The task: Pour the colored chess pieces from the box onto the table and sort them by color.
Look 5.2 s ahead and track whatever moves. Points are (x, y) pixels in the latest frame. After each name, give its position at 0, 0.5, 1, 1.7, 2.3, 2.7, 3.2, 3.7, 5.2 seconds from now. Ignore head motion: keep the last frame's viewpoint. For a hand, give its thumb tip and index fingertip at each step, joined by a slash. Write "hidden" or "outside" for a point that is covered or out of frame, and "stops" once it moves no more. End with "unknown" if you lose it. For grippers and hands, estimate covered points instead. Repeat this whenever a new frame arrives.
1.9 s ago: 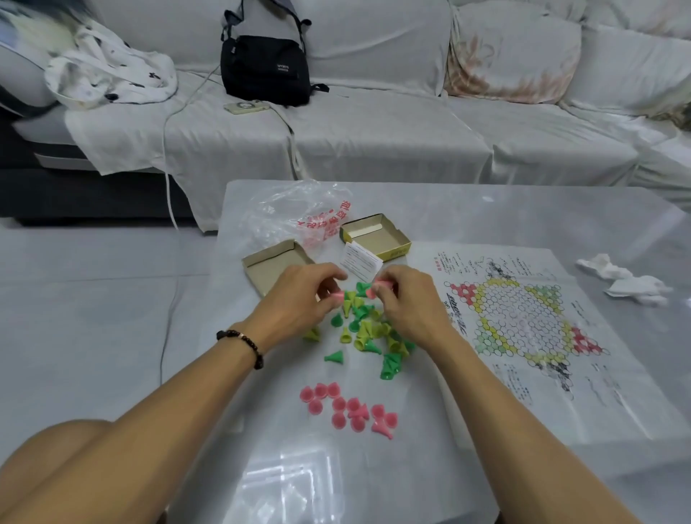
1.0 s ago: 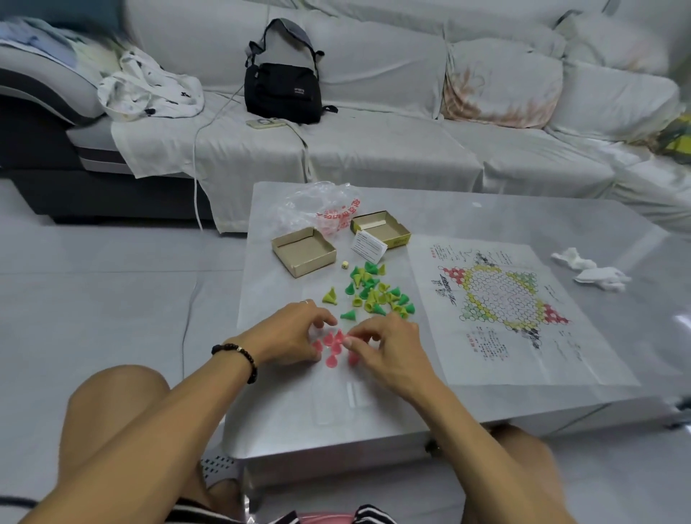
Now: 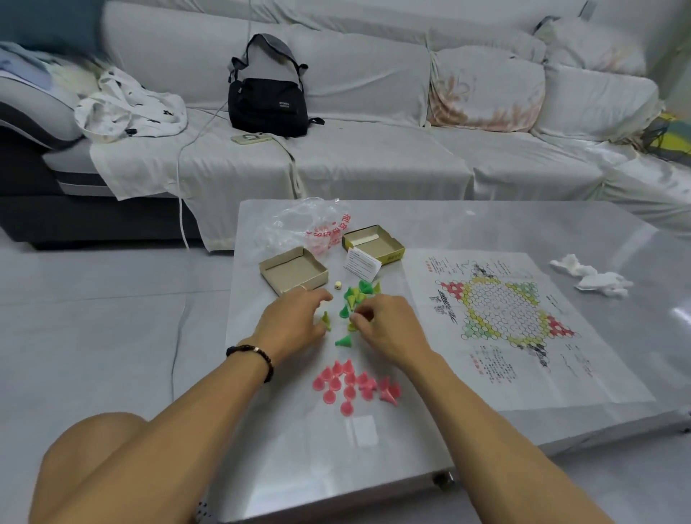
left hand: (326, 318)/(333, 291) (321, 313)/(327, 300) (291, 315)/(299, 305) (297, 306)/(301, 293) (358, 326)/(361, 321) (332, 316)/(339, 311) (281, 328)/(278, 324) (315, 314)/(315, 301) (288, 347)/(286, 338)
right hand: (352, 313)/(356, 321) (349, 311)/(346, 316) (312, 319)/(308, 310) (340, 305)/(336, 300) (368, 316)/(368, 309) (378, 313)/(370, 313) (288, 324)/(290, 321) (371, 293)/(366, 301) (303, 344)/(300, 328)

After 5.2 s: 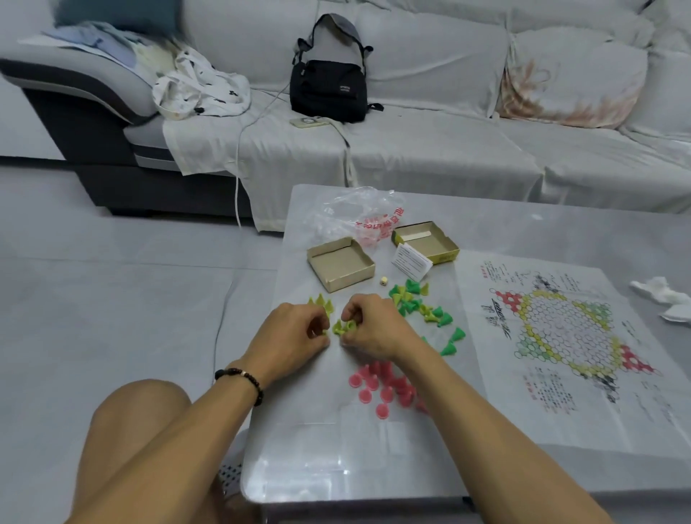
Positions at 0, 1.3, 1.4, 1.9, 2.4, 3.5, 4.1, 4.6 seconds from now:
left hand: (328, 338)/(327, 329) (404, 293)/(414, 291) (407, 293)/(414, 292) (411, 299)/(417, 297) (375, 264)/(375, 256) (324, 269)/(326, 264) (429, 307)/(431, 290) (418, 293)/(428, 282)
right hand: (343, 337)/(342, 321) (427, 308)/(420, 300) (431, 307)/(424, 302) (456, 300)/(452, 293) (413, 287)/(409, 277) (383, 281)/(375, 279) (435, 285)/(423, 285) (457, 282)/(444, 275)

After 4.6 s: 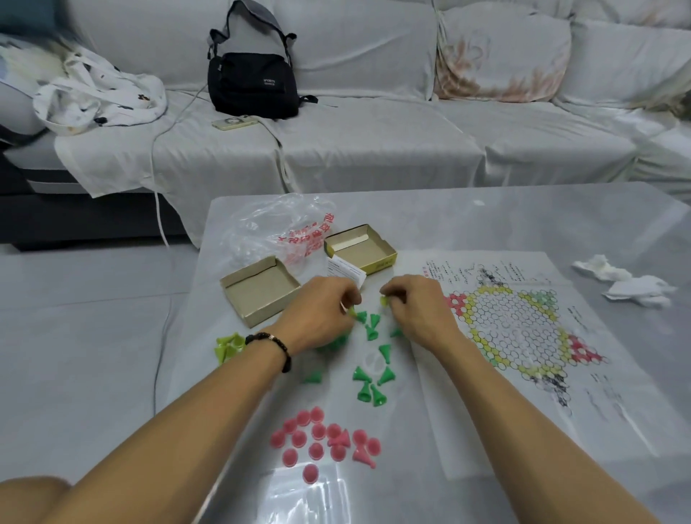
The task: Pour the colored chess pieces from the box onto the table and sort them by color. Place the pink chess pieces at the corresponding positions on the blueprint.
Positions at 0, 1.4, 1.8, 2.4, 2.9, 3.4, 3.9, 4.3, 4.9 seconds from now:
bunch of pink chess pieces: (323, 442) (323, 442) (313, 442) (337, 423) (339, 424) (334, 419) (331, 390) (409, 313) (454, 286)
left hand: (349, 316)/(360, 301) (287, 457)/(283, 386) (313, 491)/(296, 384) (318, 423)/(303, 421) (308, 418)/(290, 428) (311, 409)/(285, 432) (307, 380)/(277, 412) (397, 298)/(375, 323) (447, 278)/(440, 284)
right hand: (393, 295)/(379, 288) (333, 403)/(324, 385) (307, 477)/(321, 390) (333, 424)/(351, 427) (338, 421)/(359, 436) (340, 407)/(361, 432) (366, 358)/(387, 399) (440, 294)/(458, 327) (465, 266)/(481, 288)

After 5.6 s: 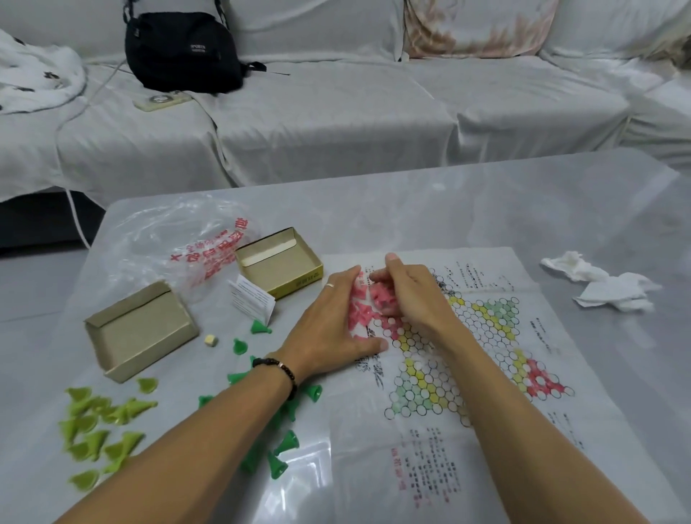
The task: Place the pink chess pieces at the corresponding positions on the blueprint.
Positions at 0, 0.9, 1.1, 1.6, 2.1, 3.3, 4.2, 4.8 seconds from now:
bunch of pink chess pieces: (370, 303) (387, 307) (387, 308) (370, 316) stops
bunch of dark green chess pieces: (270, 411) (270, 411) (270, 411) (270, 411) (258, 395) (296, 389) stops
left hand: (393, 343)/(362, 262) (406, 302)/(390, 245) (411, 310)/(401, 270) (351, 295)/(355, 278) (211, 388)/(219, 346) (276, 384)/(275, 325) (263, 390)/(257, 387) (251, 400)/(230, 414)
right hand: (390, 252)/(370, 280) (413, 295)/(400, 280) (407, 300)/(399, 287) (402, 303)/(395, 297) (221, 480)/(269, 362) (278, 411)/(290, 383) (303, 390)/(309, 397) (288, 374)/(301, 380)

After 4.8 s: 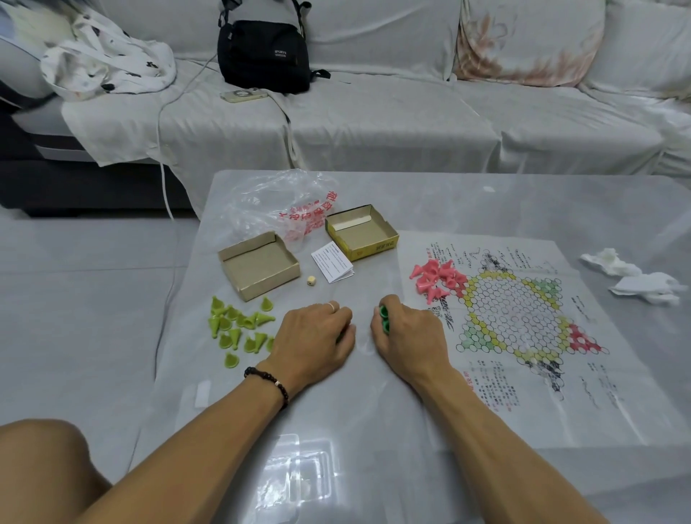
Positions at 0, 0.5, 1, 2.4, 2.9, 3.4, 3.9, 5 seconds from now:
bunch of dark green chess pieces: (382, 319) (395, 312) (440, 302) (533, 282) (540, 286) stops
bunch of yellow-green chess pieces: (240, 328) (240, 328) (240, 328) (240, 328) (240, 328) (240, 328) (240, 328) (268, 332)
left hand: (350, 323)/(334, 333) (342, 311)/(327, 328) (382, 286)/(373, 310) (523, 256)/(526, 251) (539, 290)/(539, 264) (526, 306)/(522, 272) (406, 352)/(392, 315) (278, 347)/(265, 304)
right hand: (378, 310)/(387, 316) (385, 302)/(388, 308) (430, 292)/(438, 310) (546, 265)/(550, 275) (565, 264)/(552, 253) (548, 295)/(547, 276) (433, 335)/(433, 319) (281, 323)/(281, 295)

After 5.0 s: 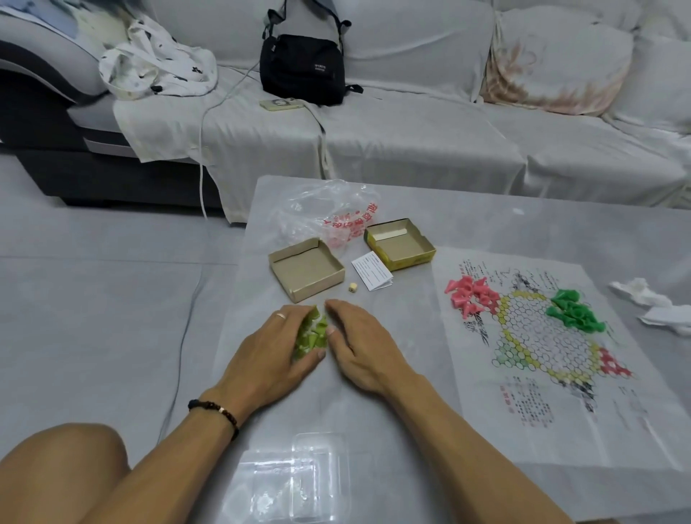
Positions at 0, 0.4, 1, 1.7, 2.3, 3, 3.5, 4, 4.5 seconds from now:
bunch of yellow-green chess pieces: (311, 333) (311, 339) (313, 335) (333, 330) (336, 316) (552, 370) (554, 381) (556, 390) (553, 389)
left hand: (326, 347)/(314, 305) (326, 350)/(315, 317) (320, 342)/(307, 333) (332, 326)/(317, 328) (339, 306)/(332, 307) (577, 358)/(561, 369) (591, 372)/(581, 377) (618, 418)/(607, 369) (611, 424)/(590, 362)
right hand: (329, 325)/(328, 298) (322, 340)/(318, 312) (322, 329)/(331, 333) (355, 311)/(366, 327) (359, 312)/(365, 321) (594, 366)/(593, 385) (607, 365)/(608, 389) (600, 364)/(595, 391) (605, 365)/(601, 392)

